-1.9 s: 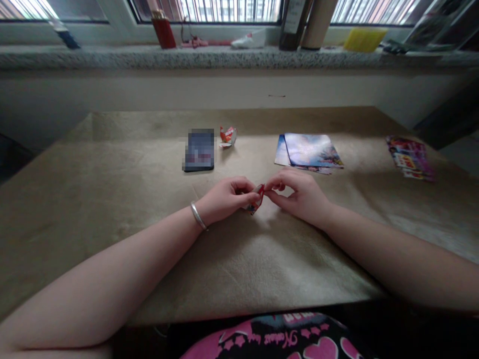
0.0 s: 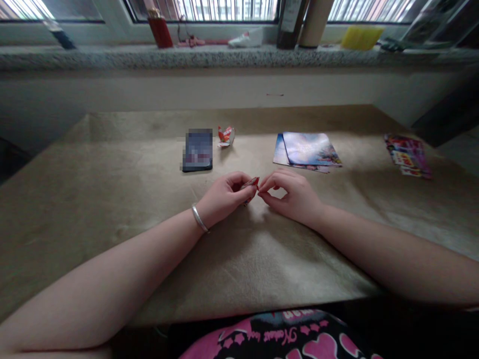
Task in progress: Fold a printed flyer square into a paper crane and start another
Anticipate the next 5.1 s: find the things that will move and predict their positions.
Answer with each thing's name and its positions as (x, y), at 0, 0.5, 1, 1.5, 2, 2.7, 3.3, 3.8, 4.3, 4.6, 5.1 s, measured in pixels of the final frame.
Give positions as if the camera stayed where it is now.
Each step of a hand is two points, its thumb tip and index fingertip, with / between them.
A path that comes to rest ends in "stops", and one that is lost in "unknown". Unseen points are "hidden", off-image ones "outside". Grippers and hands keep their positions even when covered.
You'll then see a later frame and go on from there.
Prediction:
red and white paper crane: (252, 185) (244, 181) (254, 186) (258, 181) (256, 181) (256, 183) (257, 184) (256, 182) (257, 175) (255, 179) (256, 180)
left hand: (261, 190)/(253, 194) (254, 187)/(250, 189) (261, 186)/(258, 189) (262, 189)/(257, 187) (258, 188)/(252, 190) (253, 185)/(258, 182) (252, 184)/(258, 180) (250, 179)/(256, 179) (261, 190)/(260, 178) (259, 184)/(257, 184) (258, 183)/(255, 186)
right hand: (262, 194)/(263, 196) (260, 194)/(260, 193) (256, 192)/(260, 193) (259, 185)/(263, 187) (257, 193)/(261, 191) (263, 179)/(261, 179) (264, 181)/(263, 184) (260, 181)/(265, 183) stops

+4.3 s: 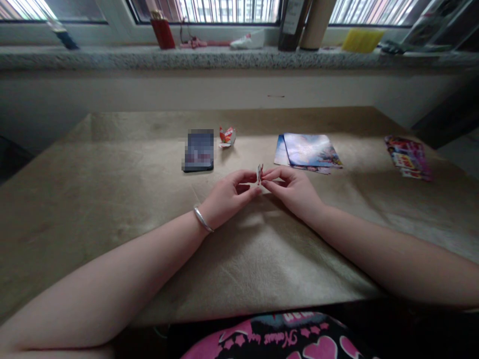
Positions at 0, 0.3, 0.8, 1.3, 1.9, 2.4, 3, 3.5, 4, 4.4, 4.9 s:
red and white paper crane: (260, 177) (258, 180) (258, 181) (256, 182) (257, 183) (258, 183) (257, 184) (254, 180) (258, 180) (260, 181) (260, 186)
left hand: (263, 191)/(262, 179) (261, 185)/(259, 185) (261, 184)/(257, 187) (256, 183)/(255, 187) (257, 183)/(246, 182) (259, 183)/(249, 185) (260, 185)/(248, 186) (256, 185)/(255, 175) (258, 184)/(254, 175) (262, 184)/(261, 178) (260, 184)/(254, 191)
right hand: (260, 183)/(266, 184) (259, 183)/(263, 185) (261, 184)/(266, 184) (260, 185)/(264, 186) (261, 185)/(266, 185) (261, 184)/(268, 183) (263, 190)/(262, 192) (260, 187)/(261, 189) (260, 181)/(267, 180) (260, 182)/(261, 182) (258, 187)/(265, 191)

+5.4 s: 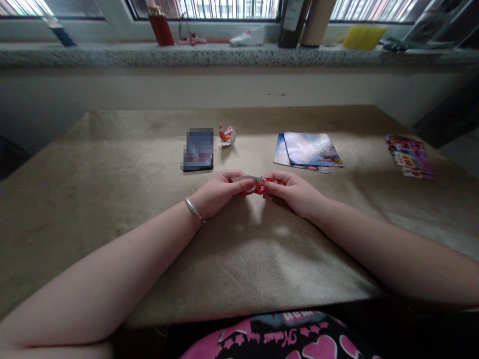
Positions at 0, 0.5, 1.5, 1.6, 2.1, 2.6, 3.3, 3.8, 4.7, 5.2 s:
left hand: (257, 183)/(249, 193) (254, 175)/(253, 188) (252, 180)/(250, 187) (255, 182)/(250, 189) (251, 176)/(249, 186) (255, 181)/(252, 189) (255, 179)/(254, 184) (251, 178)/(247, 183) (253, 175)/(244, 181) (251, 173)/(246, 179)
right hand: (259, 186)/(264, 191) (261, 183)/(265, 191) (261, 183)/(261, 188) (261, 184)/(261, 189) (260, 185)/(262, 190) (265, 179)/(265, 188) (263, 178)/(260, 183) (263, 179)/(264, 180) (263, 177)/(260, 177) (266, 176)/(261, 173)

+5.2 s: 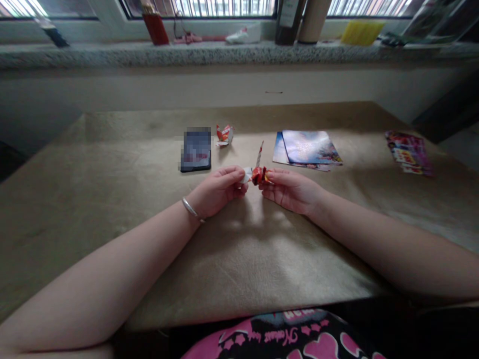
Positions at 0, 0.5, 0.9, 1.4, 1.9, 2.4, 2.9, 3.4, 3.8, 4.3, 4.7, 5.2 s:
red and white paper crane: (258, 177) (258, 176) (255, 174) (255, 172) (255, 161) (260, 155) (244, 173) (250, 163) (250, 179) (246, 202) (258, 150) (245, 130)
left hand: (248, 174)/(243, 180) (247, 174)/(243, 179) (245, 172)/(242, 179) (243, 171)/(244, 177) (238, 171)/(237, 169) (233, 162)/(235, 159) (232, 156)/(229, 169) (234, 157)/(224, 176) (236, 163)/(227, 179) unknown
right hand: (263, 176)/(258, 174) (266, 174)/(264, 172) (261, 174)/(257, 172) (262, 174)/(256, 170) (270, 175)/(265, 165) (271, 173)/(268, 166) (259, 175)/(265, 183) (273, 163)/(270, 166) (267, 170)/(260, 162) (260, 192)/(261, 190) (269, 146)/(275, 148) (257, 129)/(257, 130)

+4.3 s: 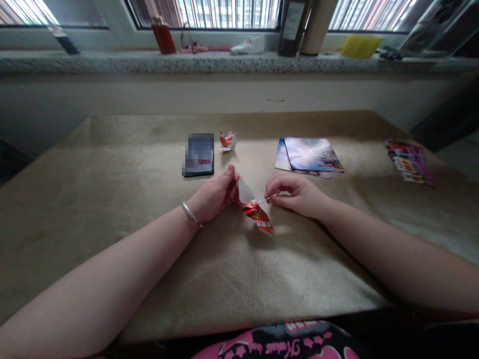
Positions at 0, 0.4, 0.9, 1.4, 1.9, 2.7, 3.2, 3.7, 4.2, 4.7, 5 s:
red and white paper crane: (254, 210) (266, 161) (251, 139) (242, 144) stops
blue and red printed flyer square: hidden hidden hidden hidden hidden hidden hidden (269, 174) (262, 200) (265, 210) (273, 213)
right hand: (267, 200)/(268, 198) (276, 155)/(281, 157) (262, 137)/(262, 138) (250, 138)/(249, 139) (269, 158)/(267, 146) (295, 167)/(292, 164) (299, 168)/(298, 169) (281, 200)/(278, 202) (286, 227)/(280, 233) (293, 214)/(289, 223) (288, 206)/(283, 211)

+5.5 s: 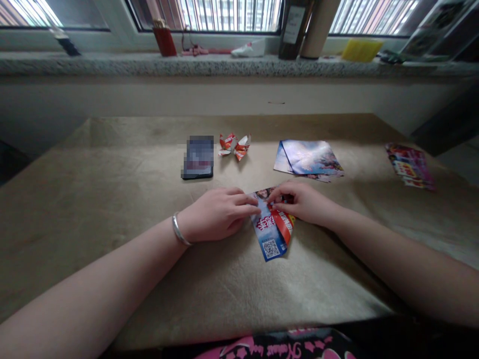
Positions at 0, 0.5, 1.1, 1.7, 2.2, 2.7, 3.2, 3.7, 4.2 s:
blue and red printed flyer square: (272, 221) (272, 222) (269, 222) (271, 221) (266, 213) (263, 212) (260, 210) stops
left hand: (248, 219)/(263, 214) (257, 226)/(271, 215) (251, 226)/(265, 215) (247, 219)/(254, 213) (242, 212)/(253, 206) stops
right hand: (274, 206)/(268, 204) (270, 203)/(267, 205) (283, 214)/(272, 214) (291, 215)/(271, 210) (285, 209)/(266, 203) (279, 212)/(260, 199) (272, 213)/(256, 199) stops

